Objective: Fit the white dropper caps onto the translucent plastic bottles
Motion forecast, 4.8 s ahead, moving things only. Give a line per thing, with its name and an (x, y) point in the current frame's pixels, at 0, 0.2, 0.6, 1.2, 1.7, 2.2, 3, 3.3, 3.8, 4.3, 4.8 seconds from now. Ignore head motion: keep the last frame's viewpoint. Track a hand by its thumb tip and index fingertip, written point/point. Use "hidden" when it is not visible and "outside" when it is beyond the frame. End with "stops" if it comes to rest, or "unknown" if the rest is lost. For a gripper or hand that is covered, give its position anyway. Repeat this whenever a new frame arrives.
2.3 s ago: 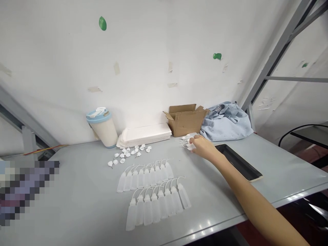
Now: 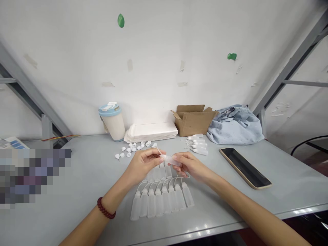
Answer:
translucent plastic bottle: (173, 161) (172, 161) (173, 161) (174, 161) (173, 158) (174, 160) (174, 160) (173, 159) (172, 159) (172, 161) (191, 135)
white dropper cap: (163, 157) (164, 158) (164, 159) (165, 159) (164, 159) (166, 160) (166, 161) (166, 159) (165, 159) (166, 160) (185, 132)
left hand: (164, 158)/(166, 156) (165, 159)/(166, 159) (168, 161)/(167, 159) (168, 162)/(169, 162) (166, 158)/(167, 161) (168, 159)/(168, 163) (170, 162)/(170, 166) (167, 156)/(169, 170) (167, 156)/(167, 171) (166, 159)/(166, 169) (147, 147)/(149, 148)
right hand: (172, 156)/(173, 167) (172, 154)/(175, 164) (173, 151)/(173, 158) (173, 151)/(172, 158) (169, 161)/(171, 160) (172, 157)/(177, 168) (173, 151)/(186, 171) (173, 152)/(180, 170) (172, 153)/(180, 169) (172, 152)/(184, 167) (191, 136)/(190, 137)

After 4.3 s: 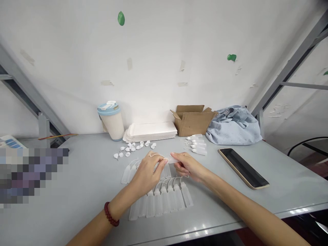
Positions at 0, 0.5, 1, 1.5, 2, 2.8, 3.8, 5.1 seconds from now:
translucent plastic bottle: (172, 161) (191, 135) (192, 139) (200, 137) hidden hidden hidden hidden
translucent plastic bottle: (187, 196) (187, 196) (187, 196) (188, 195) (182, 165) (171, 155) (173, 156) (174, 160)
white dropper cap: (166, 160) (184, 132) (184, 138) hidden hidden hidden hidden hidden
white dropper cap: hidden hidden (155, 145) (154, 151) (167, 161) (162, 156) (164, 157) (167, 161)
left hand: (166, 159)/(166, 168) (146, 147)/(149, 148) (152, 149)/(157, 149) (155, 151)/(154, 151) (169, 163)/(170, 161) (165, 155)/(166, 159) (167, 159)/(165, 159) (170, 160)/(166, 172)
right hand: (172, 152)/(184, 167) (191, 136)/(189, 137) (187, 141)/(184, 143) (187, 195)/(202, 200) (181, 167)/(187, 173) (172, 157)/(169, 153) (174, 153)/(172, 159) (172, 165)/(168, 158)

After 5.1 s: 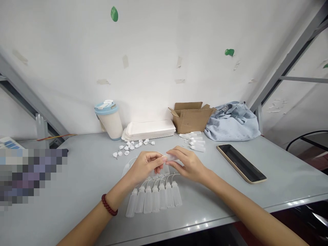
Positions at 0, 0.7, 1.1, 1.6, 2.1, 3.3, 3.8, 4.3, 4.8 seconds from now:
translucent plastic bottle: (171, 157) (169, 157) (168, 156) (171, 156) (186, 138) (185, 140) stops
translucent plastic bottle: (166, 167) (166, 167) (166, 167) (166, 167) (166, 167) (165, 168) (168, 151) (163, 159) (167, 158)
white dropper cap: (164, 158) (163, 158) (161, 156) (163, 156) (180, 135) (179, 139) stops
white dropper cap: (153, 143) (153, 143) (153, 143) (153, 143) (153, 142) (154, 150) (155, 152) (158, 152) (161, 155)
left hand: (168, 157)/(163, 170) (166, 159)/(164, 169) (164, 153)/(162, 168) (162, 156)/(161, 166) (151, 144)/(157, 144) (154, 152)/(157, 150) (158, 151)/(159, 152) (159, 151)/(161, 152) (163, 155)/(164, 157)
right hand: (170, 162)/(166, 156) (169, 155)/(167, 160) (170, 158)/(165, 153) (168, 157)/(166, 162) (181, 138)/(180, 140) (165, 166)/(166, 171) (168, 160)/(165, 156) (167, 167)/(164, 167) (170, 154)/(173, 156)

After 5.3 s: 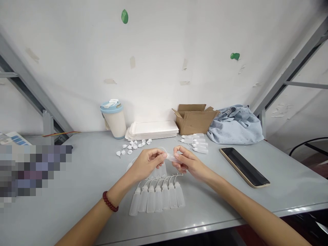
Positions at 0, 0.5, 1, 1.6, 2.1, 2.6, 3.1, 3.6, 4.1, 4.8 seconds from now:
translucent plastic bottle: (172, 159) (173, 158) (173, 160) (174, 155) (172, 157) (174, 156) (188, 140) (189, 142) stops
translucent plastic bottle: (180, 195) (180, 195) (180, 195) (180, 195) (180, 195) (180, 195) (180, 195) (180, 195) (180, 195) (179, 162)
white dropper cap: (165, 156) (167, 156) (167, 158) (167, 155) (165, 156) (167, 156) (182, 139) (183, 141) stops
white dropper cap: hidden hidden hidden hidden hidden hidden (124, 146) (125, 150) (137, 146) (165, 160)
left hand: (168, 155)/(166, 163) (169, 154)/(167, 164) (170, 156)/(167, 167) (169, 158)/(170, 159) (168, 152)/(163, 167) (169, 157)/(169, 162) (123, 149)/(125, 146) (124, 152)/(125, 152) (138, 148)/(137, 149) (167, 160)/(165, 162)
right hand: (175, 153)/(177, 157) (175, 152)/(178, 156) (174, 153)/(176, 157) (174, 155)/(170, 159) (172, 157)/(168, 158) (173, 154)/(172, 162) (188, 141)/(185, 139) (190, 144)/(187, 141) (183, 169)/(178, 171) (180, 167)/(180, 168)

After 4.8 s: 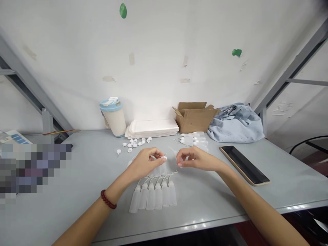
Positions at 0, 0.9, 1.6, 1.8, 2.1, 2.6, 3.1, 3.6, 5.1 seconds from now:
translucent plastic bottle: (179, 161) (174, 160) (173, 163) (174, 160) (173, 160) (174, 160) (174, 160) (172, 155) (173, 159)
left hand: (167, 158)/(165, 160) (170, 158)/(168, 159) (168, 156)/(162, 166) (168, 159)/(167, 160) (168, 155)/(166, 163) (169, 159)/(168, 158) (169, 157)/(167, 165) (168, 154)/(166, 163) (169, 162)/(169, 162)
right hand: (180, 165)/(180, 166) (175, 160)/(179, 160) (172, 158)/(177, 158) (173, 156)/(177, 157) (173, 156)/(178, 156) (173, 155)/(177, 156) (173, 155)/(178, 156) (172, 154)/(170, 158) (174, 155)/(177, 164)

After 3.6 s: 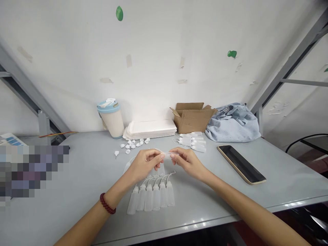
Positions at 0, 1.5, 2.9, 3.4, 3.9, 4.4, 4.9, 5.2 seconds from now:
translucent plastic bottle: (170, 156) (171, 159) (187, 144) (187, 146) (185, 145) (185, 149) stops
translucent plastic bottle: (170, 195) (170, 195) (170, 195) (170, 195) (170, 195) (170, 195) (175, 183) (174, 161)
white dropper cap: (163, 155) (164, 160) (182, 142) (182, 145) (180, 142) (179, 146) stops
white dropper cap: hidden hidden (131, 150) (134, 154) (139, 145) (151, 151) (156, 154) (158, 154)
left hand: (165, 155)/(164, 163) (166, 162)/(166, 162) (132, 153)/(131, 155) (135, 155)/(135, 156) (141, 147)/(138, 148) (154, 152)/(153, 152) (160, 155)/(160, 155) (159, 156)/(162, 156)
right hand: (170, 155)/(168, 158) (171, 155)/(175, 165) (189, 148)/(186, 146) (186, 148)/(183, 146) (183, 146)/(180, 144) (173, 180)/(171, 180) (177, 190)/(175, 194) (172, 169)/(173, 169)

